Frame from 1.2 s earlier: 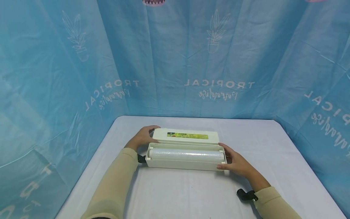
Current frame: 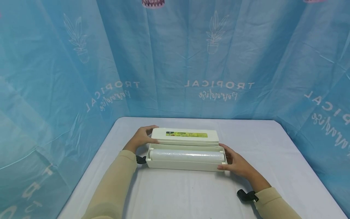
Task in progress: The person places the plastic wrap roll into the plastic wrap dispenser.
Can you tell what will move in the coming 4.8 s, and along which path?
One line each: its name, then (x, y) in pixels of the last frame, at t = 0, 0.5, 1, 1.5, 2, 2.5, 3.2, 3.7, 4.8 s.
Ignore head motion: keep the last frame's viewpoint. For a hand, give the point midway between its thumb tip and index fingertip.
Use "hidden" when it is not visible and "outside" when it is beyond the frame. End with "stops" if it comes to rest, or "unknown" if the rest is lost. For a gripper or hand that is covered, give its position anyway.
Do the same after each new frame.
white dispenser lid with yellow-green label: (185, 136) (186, 133) (187, 133) (187, 135) (189, 140) (186, 142) (190, 146) (188, 148) (187, 151)
left hand: (156, 135) (156, 132) (156, 132) (154, 133) (155, 137) (152, 139) (154, 142) (153, 146) (152, 151)
right hand: (213, 154) (213, 155) (213, 154) (213, 154) (214, 155) (217, 150) (217, 145) (215, 148) (213, 151)

